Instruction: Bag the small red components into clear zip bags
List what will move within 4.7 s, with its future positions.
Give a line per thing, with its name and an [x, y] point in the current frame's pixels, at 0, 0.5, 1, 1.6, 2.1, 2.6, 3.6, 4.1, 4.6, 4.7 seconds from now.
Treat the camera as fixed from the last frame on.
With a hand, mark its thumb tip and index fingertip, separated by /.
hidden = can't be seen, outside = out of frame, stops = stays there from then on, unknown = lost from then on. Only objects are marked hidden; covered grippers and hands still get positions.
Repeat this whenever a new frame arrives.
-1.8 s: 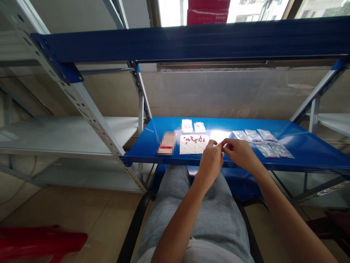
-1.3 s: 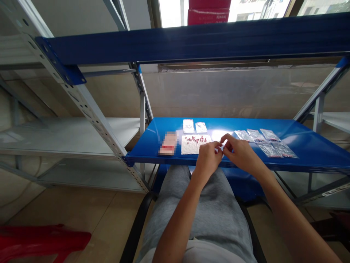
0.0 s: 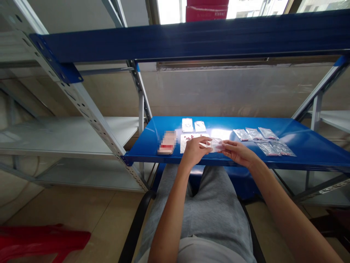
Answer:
clear zip bag: [215, 145] [213, 143] [197, 138] [191, 139] [189, 138] [189, 137] [190, 136] [193, 137] stops
left hand: [212, 150]/[212, 140] [206, 142]/[210, 137] [187, 141]/[184, 132] [197, 145]/[190, 137] [198, 144]/[189, 135] [197, 143]/[189, 135] [196, 143]/[188, 135] [196, 143]/[188, 135] [196, 143]/[188, 134] [196, 142]/[187, 132]
right hand: [221, 145]/[220, 143] [221, 143]/[223, 142] [202, 132]/[205, 131] [199, 131]/[195, 131] [197, 131]/[194, 131] [194, 134]/[193, 132] [195, 132]/[195, 129] [198, 128]/[199, 131] [196, 133]/[197, 132] [200, 132]/[199, 132]

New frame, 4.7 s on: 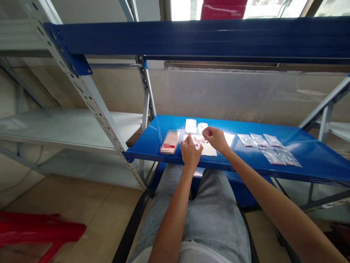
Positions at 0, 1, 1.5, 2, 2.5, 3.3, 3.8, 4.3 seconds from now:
clear zip bag: [199, 138] [207, 142] [205, 127] stops
clear zip bag: [246, 140] [246, 140] [246, 140] [247, 136] [238, 147] [235, 153] [236, 152] [232, 153]
left hand: [199, 144]/[191, 133] [200, 136]/[202, 134] [200, 124]/[202, 122] [221, 135]/[224, 134] [230, 147]/[231, 142] [235, 149]/[233, 145] [240, 154]/[234, 150] [234, 151]/[235, 150]
right hand: [205, 134]/[203, 134] [211, 138]/[216, 137] [208, 130]/[209, 130] [234, 136]/[234, 134] [241, 151]/[238, 144] [237, 148]/[235, 153] [234, 150]/[236, 155] [233, 151]/[233, 156]

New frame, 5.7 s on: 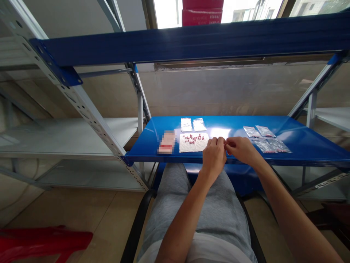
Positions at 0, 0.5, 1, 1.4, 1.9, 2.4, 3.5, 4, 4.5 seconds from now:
clear zip bag: [226, 147] [225, 146] [224, 145] [223, 149] [216, 142] [214, 143] [190, 139] [187, 138] [187, 138]
left hand: [223, 145]/[224, 144] [222, 146]/[225, 144] [220, 146]/[225, 145] [219, 148]/[223, 146] [217, 145]/[218, 138] [213, 146]/[212, 138] [185, 143]/[181, 136] [192, 145]/[182, 136] [194, 145]/[183, 135]
right hand: [226, 145]/[229, 152] [226, 145]/[229, 151] [226, 144]/[232, 152] [227, 147]/[229, 152] [223, 137]/[223, 135] [219, 144]/[220, 143] [194, 135]/[197, 134] [193, 132]/[190, 134] [192, 130]/[190, 134]

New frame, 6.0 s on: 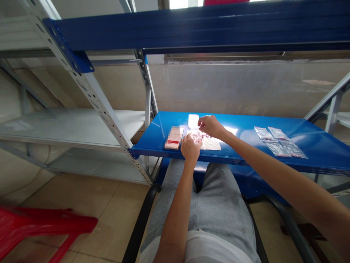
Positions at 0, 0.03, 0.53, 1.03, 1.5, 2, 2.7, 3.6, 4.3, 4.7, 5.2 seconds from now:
clear zip bag: [195, 133] [195, 133] [197, 133] [211, 121] [217, 135] [212, 116] [209, 118] stops
clear zip bag: [278, 149] [278, 149] [278, 149] [278, 149] [278, 149] [278, 149] [278, 149] [251, 146] [240, 149] [244, 146] [242, 144]
left hand: [200, 141]/[191, 134] [200, 141]/[191, 134] [200, 141]/[190, 133] [200, 142]/[191, 133] [213, 135]/[212, 136] [208, 120]/[205, 117] [208, 123]/[211, 122] [241, 155]/[242, 149] [239, 149]/[236, 144] [252, 151]/[243, 148] [249, 149]/[240, 149]
right hand: [202, 128]/[199, 128] [202, 128]/[199, 128] [204, 127]/[201, 126] [215, 123]/[220, 121] [215, 139]/[223, 131] unknown

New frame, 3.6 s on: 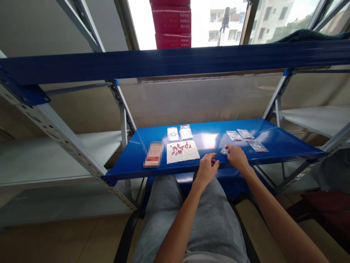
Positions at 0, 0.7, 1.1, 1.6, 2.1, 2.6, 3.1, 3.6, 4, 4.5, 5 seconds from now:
clear zip bag: [225, 150] [213, 156] [213, 154] [210, 153] [212, 157] [211, 160] [211, 157] [211, 155] [212, 164] [203, 155] [201, 155]
left hand: [218, 161]/[218, 154] [214, 156]/[211, 151] [221, 156]/[215, 155] [218, 155]/[213, 156] [214, 158]/[215, 156] [211, 157]/[213, 153] [209, 155]/[213, 156] [211, 157]/[216, 158] [210, 159]/[214, 159] [204, 155]/[204, 147] [200, 157]/[199, 149]
right hand: [231, 153]/[225, 149] [214, 156]/[215, 159] [212, 153]/[215, 159] [211, 155]/[213, 159] [212, 156]/[216, 160] [211, 156]/[215, 159] [213, 154]/[216, 159] [216, 154]/[221, 162] [217, 161]/[220, 166] [209, 154]/[209, 154] [208, 158]/[208, 155]

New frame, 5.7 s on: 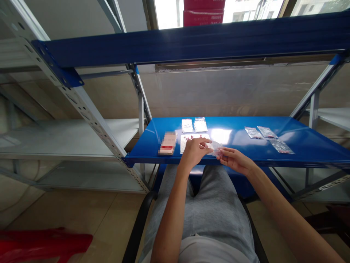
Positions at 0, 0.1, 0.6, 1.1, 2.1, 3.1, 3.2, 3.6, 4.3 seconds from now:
clear zip bag: [214, 149] [214, 148] [210, 144] [189, 141] stops
left hand: [212, 150]/[213, 143] [212, 150]/[212, 143] [202, 146]/[205, 142] [185, 146]/[184, 143] [186, 146]/[188, 148] stops
right hand: [219, 151]/[218, 150] [219, 152]/[219, 150] [217, 146]/[218, 145] [197, 134]/[195, 138] [195, 136]/[192, 136] [197, 135]/[198, 138] [197, 136]/[198, 139] [197, 136]/[200, 138] [194, 138]/[193, 134]

